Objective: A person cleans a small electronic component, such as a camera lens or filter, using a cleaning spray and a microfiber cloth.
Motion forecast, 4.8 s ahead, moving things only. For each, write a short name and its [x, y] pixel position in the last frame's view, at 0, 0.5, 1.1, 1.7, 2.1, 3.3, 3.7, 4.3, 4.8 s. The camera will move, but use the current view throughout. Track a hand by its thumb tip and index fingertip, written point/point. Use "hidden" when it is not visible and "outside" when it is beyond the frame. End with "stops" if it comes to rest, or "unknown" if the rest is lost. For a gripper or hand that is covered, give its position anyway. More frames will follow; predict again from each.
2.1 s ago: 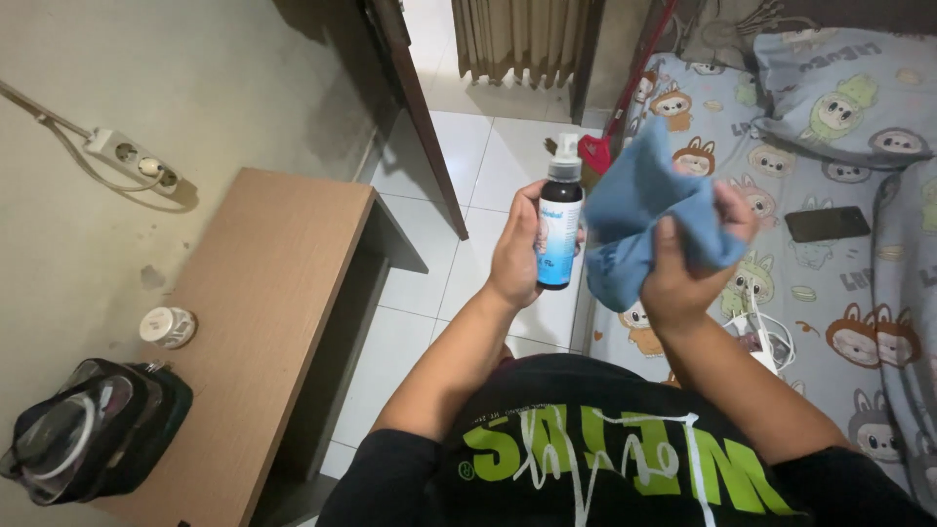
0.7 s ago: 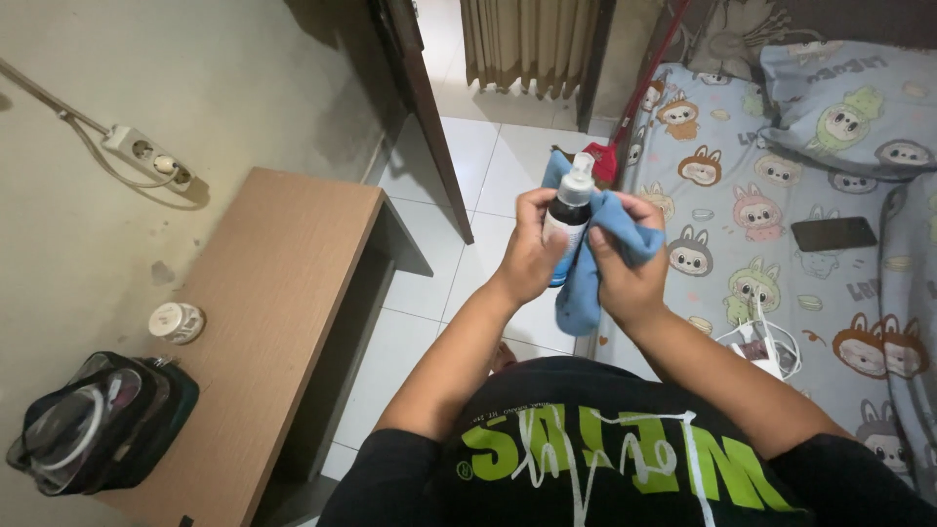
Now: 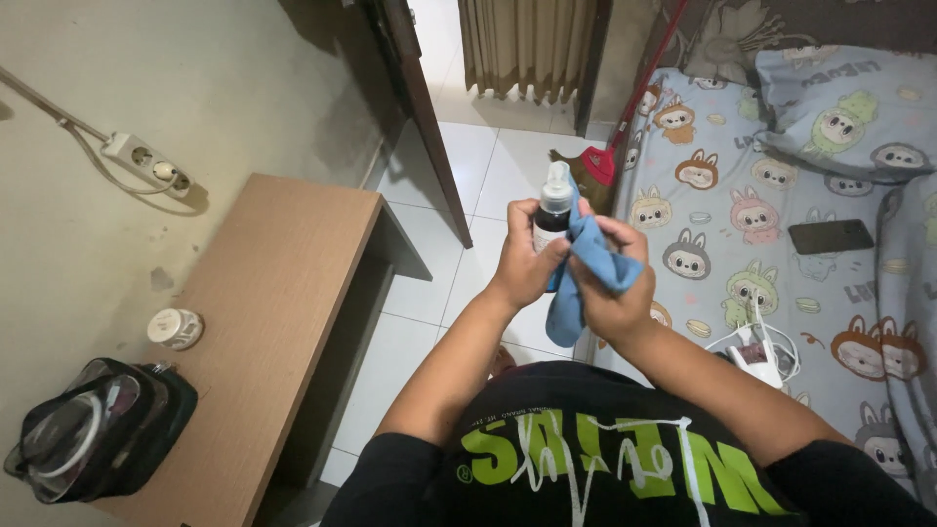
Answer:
spray bottle with blue and white label: [552, 224] [542, 228] [527, 221] [585, 257] [566, 256] [527, 219] [528, 230] [506, 211] [545, 208]
blue microfiber cloth: [589, 263] [575, 264] [561, 283] [579, 321] [568, 311] [594, 254] [596, 239] [579, 282] [562, 257]
left hand: [569, 243]/[546, 210] [522, 223]/[546, 219] [525, 217]/[534, 193] [614, 280]/[584, 232] [604, 277]/[582, 236] [510, 206]/[519, 202] [503, 212]/[540, 209] [483, 196]/[500, 183] [542, 225]/[546, 188]
right hand: [569, 255]/[597, 222] [551, 269]/[581, 226] [558, 260]/[570, 224] [574, 228]/[565, 226] [565, 240]/[563, 248] [582, 247]/[606, 224] [607, 235]/[628, 212] [590, 268]/[611, 257] [538, 274]/[553, 255]

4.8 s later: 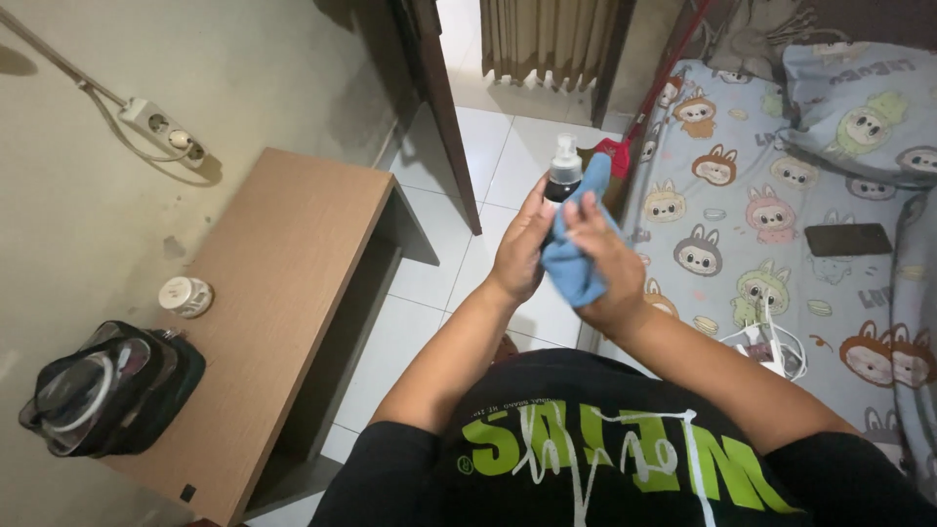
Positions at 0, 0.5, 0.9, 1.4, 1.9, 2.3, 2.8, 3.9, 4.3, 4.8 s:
spray bottle with blue and white label: [559, 190] [541, 229] [544, 201] [523, 230] [534, 197] [513, 196] [512, 199] [534, 208] [514, 196] [554, 225]
blue microfiber cloth: [574, 239] [606, 247] [562, 258] [591, 251] [560, 241] [554, 255] [573, 265] [563, 252] [579, 267] [584, 246]
left hand: [555, 207]/[561, 171] [544, 216]/[544, 197] [535, 200]/[557, 182] [526, 205]/[523, 193] [528, 199]/[545, 180] [488, 185]/[509, 171] [481, 178]/[497, 167] [518, 187]/[537, 164] [487, 171]/[502, 152] [560, 212]/[564, 200]
right hand: [549, 255]/[566, 237] [624, 223]/[647, 218] [542, 277]/[549, 256] [621, 214]/[630, 206] [543, 274]/[552, 250] [541, 293]/[547, 272] [554, 284]/[564, 266] [544, 278]/[550, 262] [580, 251]/[598, 236] [555, 248]/[578, 227]

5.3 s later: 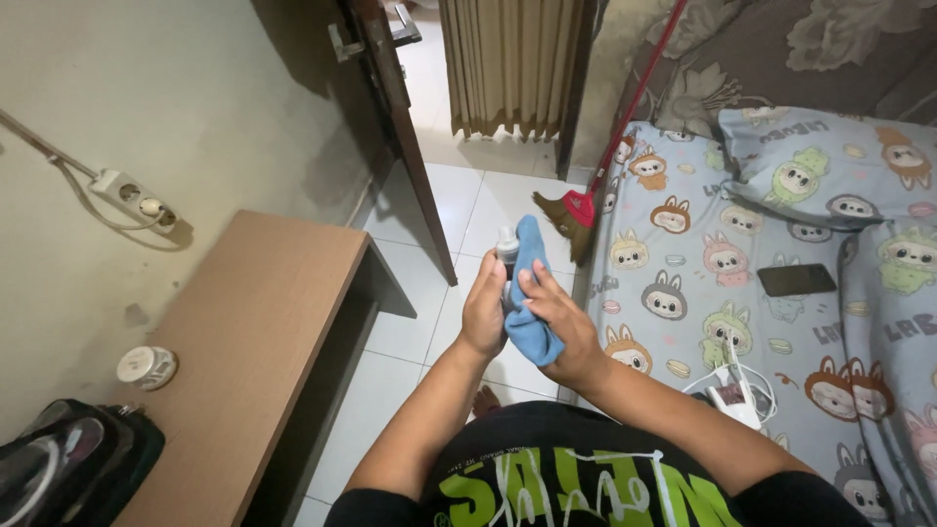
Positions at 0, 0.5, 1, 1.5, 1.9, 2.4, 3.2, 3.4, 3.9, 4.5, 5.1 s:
spray bottle with blue and white label: [508, 266] [480, 259] [523, 273] [537, 286] [499, 276] [513, 257] [514, 288] [500, 250] [510, 257] [528, 277] [501, 271]
blue microfiber cloth: [530, 296] [514, 314] [541, 336] [547, 340] [560, 308] [534, 290] [547, 285] [517, 286] [537, 301] [557, 329] [533, 290]
left hand: [502, 263]/[523, 246] [454, 240]/[468, 227] [534, 283]/[534, 254] [555, 309]/[546, 258] [506, 273]/[491, 234] [513, 274]/[513, 239] [496, 261]/[520, 244] [496, 260]/[517, 240] [495, 253]/[499, 231] [552, 293]/[524, 259] [485, 268]/[493, 250]
right hand: [515, 326]/[522, 302] [507, 350]/[506, 325] [544, 281]/[538, 277] [547, 280]/[546, 276] [568, 262]/[575, 256] [524, 309]/[521, 279] [535, 282]/[540, 265] [504, 325]/[499, 291] [527, 314]/[532, 280] [541, 275]/[537, 269] [527, 309]/[530, 278]

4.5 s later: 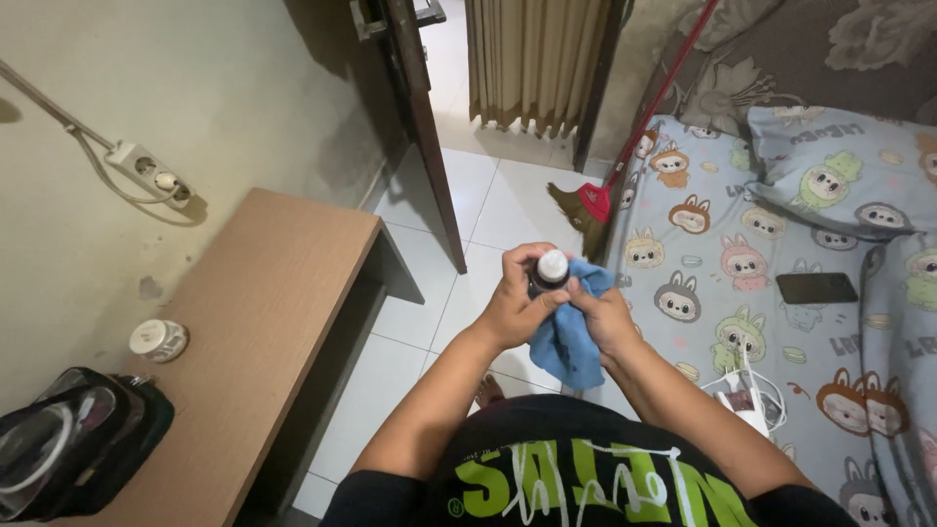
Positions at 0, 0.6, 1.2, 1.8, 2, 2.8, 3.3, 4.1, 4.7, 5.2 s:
spray bottle with blue and white label: [548, 277] [520, 268] [457, 278] [400, 301] [348, 313] [203, 323] [189, 313] stops
blue microfiber cloth: [572, 329] [551, 289] [500, 319] [442, 299] [396, 291] [328, 280] [329, 285] [378, 282] [565, 347] [679, 478]
left hand: [571, 294]/[545, 257] [503, 264]/[512, 245] [428, 268]/[437, 252] [409, 306]/[396, 280] [352, 318]/[343, 297] [197, 328]/[196, 316] [172, 315]/[184, 309] [248, 297]/[240, 265] [429, 284]/[438, 265] [568, 296]/[577, 279]
right hand: [560, 274]/[555, 266] [543, 307]/[548, 276] [503, 334]/[491, 317] [450, 298]/[440, 279] [407, 287]/[399, 265] [341, 291]/[321, 268] [343, 295]/[324, 273] [384, 297]/[378, 274] [566, 366]/[581, 331] [666, 442]/[687, 438]

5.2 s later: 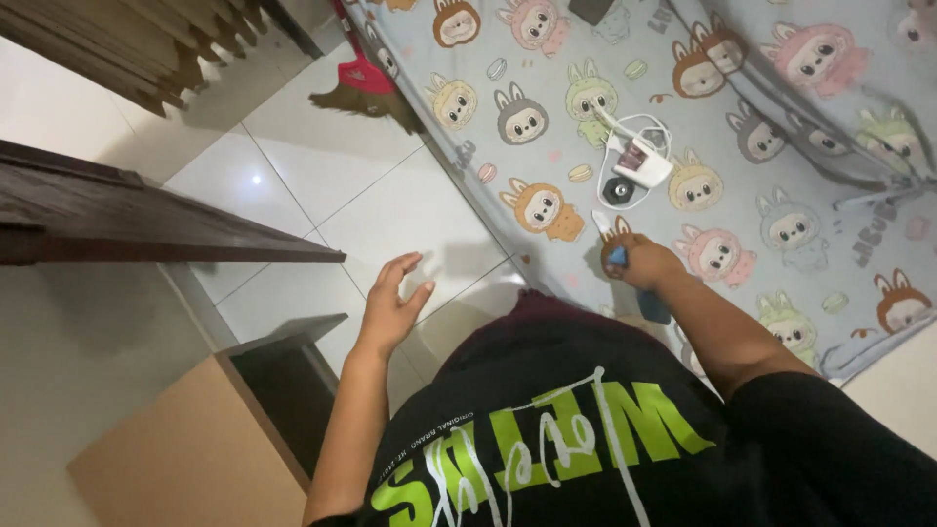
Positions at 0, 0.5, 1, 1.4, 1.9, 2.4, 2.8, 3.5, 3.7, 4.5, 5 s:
blue microfiber cloth: [638, 284] [636, 240] [628, 232] [637, 166] [556, 214] [555, 178] [475, 207] [447, 211] [397, 226] [337, 304] [217, 363]
small black hexagonal case: [619, 190] [619, 190] [606, 201] [601, 131] [498, 180] [423, 202] [415, 213] [403, 228] [336, 249] [260, 333] [242, 346]
left hand: [433, 286]/[423, 258] [474, 275]/[463, 256] [466, 291]/[458, 275] [488, 249]/[469, 230] [538, 201]/[492, 132] [483, 215]/[399, 144] [503, 209]/[466, 132] [453, 249]/[406, 162] [402, 271]/[324, 173] [307, 333]/[265, 263] [264, 354]/[228, 337]
right hand: [608, 269]/[617, 244] [617, 225]/[619, 188] [605, 218]/[609, 199] [614, 155]/[604, 131] [536, 207]/[524, 166] [536, 141]/[529, 93] [479, 255]/[436, 227] [415, 164]/[402, 142] [361, 155]/[353, 145] [286, 268]/[278, 249] [203, 376]/[156, 363]

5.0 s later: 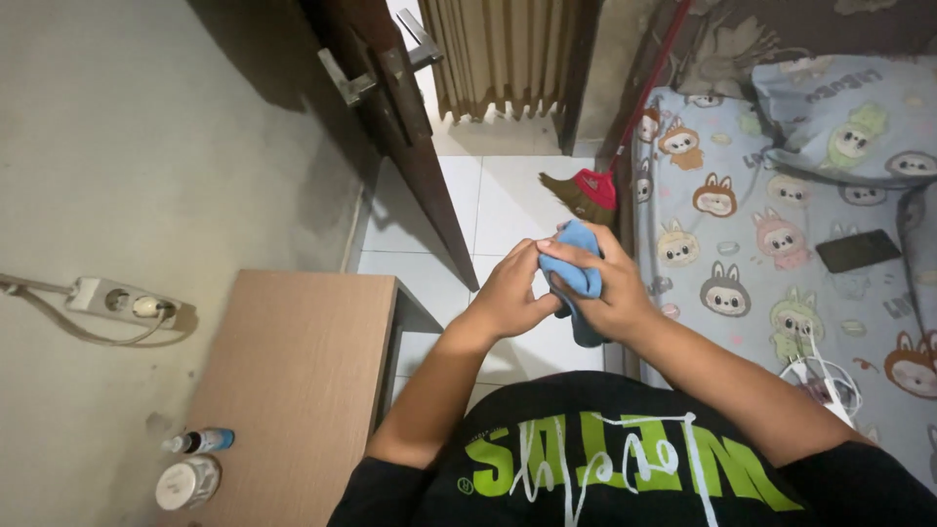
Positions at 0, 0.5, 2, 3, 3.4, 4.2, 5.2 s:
blue microfiber cloth: [574, 272] [634, 288] [699, 347] [646, 352] [633, 370] [660, 362] [655, 345]
small black hexagonal case: [593, 275] [577, 273] [640, 323] [606, 355] [588, 366] [596, 343] [601, 351]
left hand: [564, 294]/[554, 266] [589, 313]/[561, 230] [663, 343]/[633, 295] [636, 379]/[621, 349] [619, 390]/[597, 343] [628, 378]/[576, 314] [628, 379]/[588, 313]
right hand: [551, 274]/[544, 245] [647, 224]/[619, 204] [688, 367]/[656, 325] [604, 321]/[587, 308] [593, 349]/[571, 323] [633, 335]/[617, 313] [633, 290]/[616, 277]

